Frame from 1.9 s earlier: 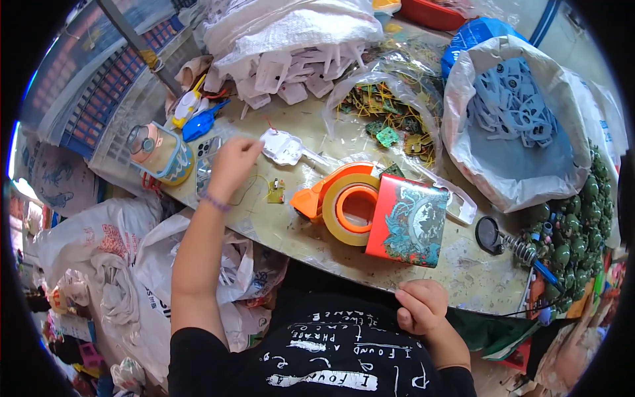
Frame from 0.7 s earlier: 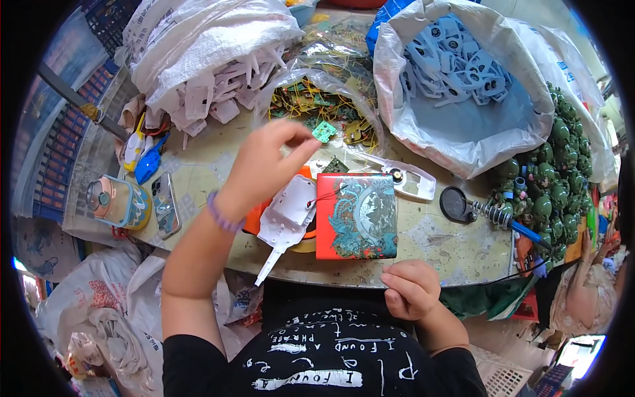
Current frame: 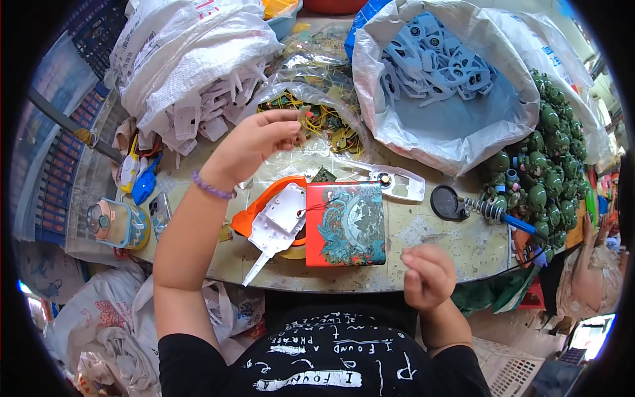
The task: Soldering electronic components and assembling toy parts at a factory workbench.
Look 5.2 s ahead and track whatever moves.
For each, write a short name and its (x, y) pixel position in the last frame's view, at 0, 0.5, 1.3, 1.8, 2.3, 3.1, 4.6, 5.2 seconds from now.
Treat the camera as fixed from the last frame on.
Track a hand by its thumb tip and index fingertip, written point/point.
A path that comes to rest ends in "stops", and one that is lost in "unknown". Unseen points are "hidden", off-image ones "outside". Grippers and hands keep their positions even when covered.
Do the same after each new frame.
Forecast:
white toy back shell with antenna: (279, 219) (279, 219) (279, 219) (274, 220) (288, 232) (287, 225) (286, 208) (286, 208)
green circuit board with yellow wires: (301, 123) (323, 189) (386, 181) (344, 224) (344, 224) (341, 215) (332, 216) (328, 218)
left hand: (293, 124)/(304, 117) (299, 178)/(329, 175) (271, 201)/(266, 182) (269, 199)/(274, 192) (263, 223)/(275, 224) (280, 237)/(290, 234) (291, 239)/(293, 231) (293, 244)/(297, 237)
right hand: (399, 269)/(402, 259) (369, 207)/(361, 176) (391, 182)/(386, 150) (372, 208)/(370, 187) (349, 258)/(340, 251) (350, 230)/(348, 207) (343, 230)/(341, 205) (463, 230)/(470, 230)

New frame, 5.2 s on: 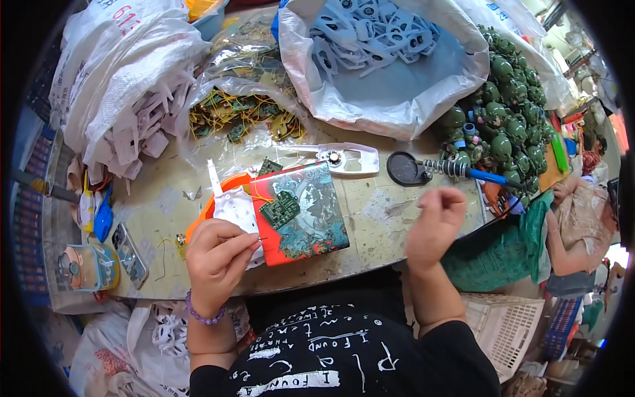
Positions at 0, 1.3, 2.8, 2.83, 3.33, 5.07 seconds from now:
blue and black soldering iron: (473, 174) (357, 285) (345, 286) (345, 286) (342, 286) (456, 300)
left hand: (252, 245)/(253, 237) (268, 235)/(262, 234) (270, 234)/(265, 234) (270, 234)/(265, 234) (269, 235)/(263, 233) (222, 237)/(214, 215)
right hand: (429, 194)/(436, 193) (366, 325)/(379, 304) (353, 328)/(361, 310) (354, 327)/(362, 310) (352, 327)/(359, 307) (402, 288)/(420, 282)

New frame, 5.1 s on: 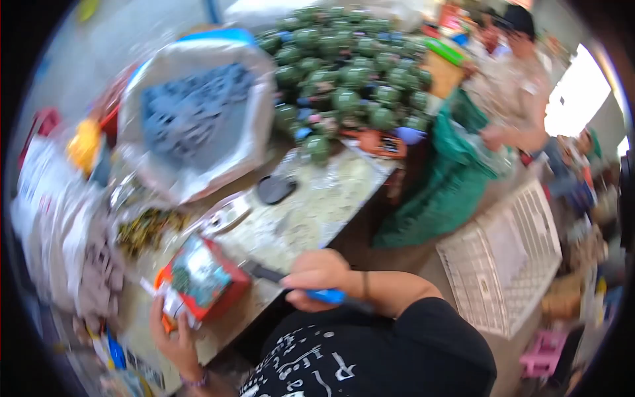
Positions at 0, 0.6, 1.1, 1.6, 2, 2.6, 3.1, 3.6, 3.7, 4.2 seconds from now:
blue and black soldering iron: (296, 285) (264, 256) (263, 237) (250, 257) (248, 263) (245, 279) (241, 287) (235, 288) (235, 288) (243, 283)
left hand: (175, 321)/(162, 309) (192, 307)/(182, 300) (193, 308)/(184, 305) (193, 302)/(188, 302) (191, 308)/(186, 307) stops
right hand: (283, 293)/(282, 283) (286, 271)/(282, 249) (287, 254)/(282, 231) (272, 272)/(267, 247) (268, 276)/(264, 251) (267, 291)/(258, 269) (262, 304)/(252, 282) (252, 306)/(249, 283) (252, 303)/(249, 281) (261, 295)/(254, 273)

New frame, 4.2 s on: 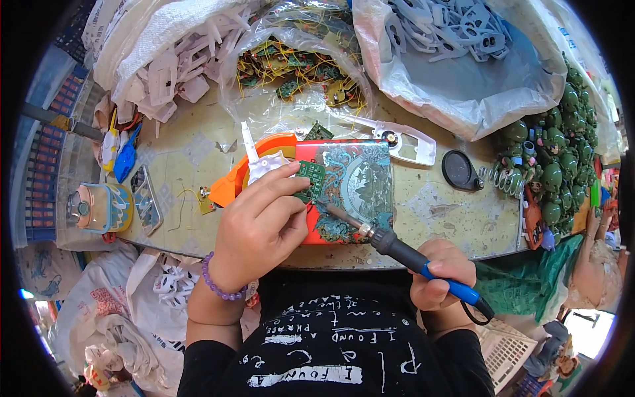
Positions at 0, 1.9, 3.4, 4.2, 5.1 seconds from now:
green circuit board with yellow wires: (311, 182) (311, 181) (307, 181) (314, 181) (251, 202)
blue and black soldering iron: (412, 259) (411, 259) (523, 194) (534, 203) (534, 203)
white toy front shell with speaker: (402, 142) (402, 142) (402, 142) (389, 127) (348, 204)
left hand: (296, 208)/(297, 209) (297, 208)/(298, 208) (293, 217)/(289, 209) (326, 191)/(306, 157) (256, 226)/(234, 181)
right hand: (429, 296)/(434, 263) (423, 302)/(430, 267) (526, 200)/(528, 193) (395, 150)/(398, 144) (294, 195)/(250, 143)

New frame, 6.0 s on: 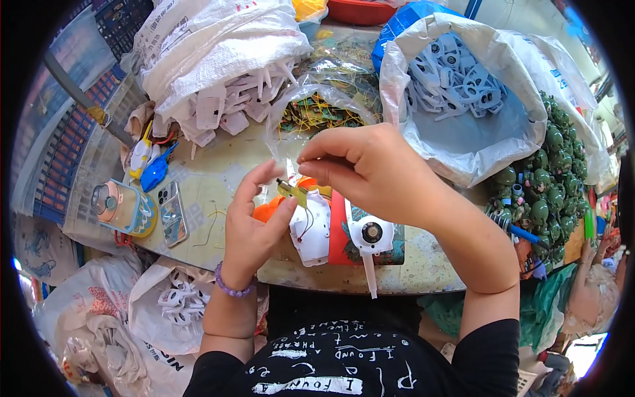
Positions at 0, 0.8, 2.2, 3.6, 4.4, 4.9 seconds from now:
blue and black soldering iron: (516, 230) (516, 230) (516, 230) (462, 279) (447, 274) (448, 272)
left hand: (291, 201)/(272, 162) (305, 185)/(305, 170) (341, 236)/(345, 226) (353, 233)/(353, 228) stops
right hand: (311, 175)/(309, 164) (311, 166)/(315, 164) (453, 244)/(461, 239) (473, 313)/(477, 282) (442, 305)/(454, 280) (441, 314)/(450, 288)

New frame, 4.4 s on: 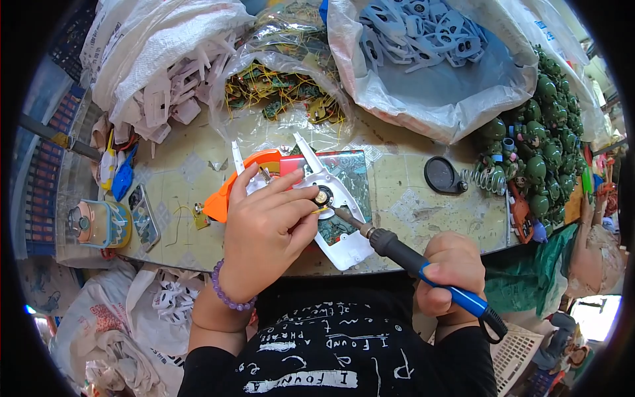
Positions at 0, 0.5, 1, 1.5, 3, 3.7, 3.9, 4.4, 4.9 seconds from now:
white toy back shell with antenna: (255, 183) (255, 183) (255, 183) (255, 183) (255, 183) (255, 183) (255, 183) (255, 183) (263, 223)
green circuit board with yellow wires: hidden hidden hidden (274, 174) (274, 174) (274, 174) (274, 174) (274, 174) (264, 186)
blue and black soldering iron: (417, 265) (418, 260) (457, 255) (461, 245) (452, 248) (533, 195) (515, 190) stops
left hand: (312, 214)/(311, 211) (312, 210)/(310, 208) (303, 214)/(309, 203) (307, 216)/(309, 207) (316, 213)/(315, 215) (312, 210)/(310, 210) (312, 212)/(310, 210) (255, 228)/(245, 215) (257, 180)/(266, 162)
right hand: (418, 298)/(431, 266) (417, 309)/(427, 276) (470, 300)/(471, 265) (479, 286)/(476, 253) (462, 296)/(460, 259) (550, 193)/(544, 193) (513, 185)/(513, 183) (349, 156)/(321, 147) (335, 153)/(314, 153)

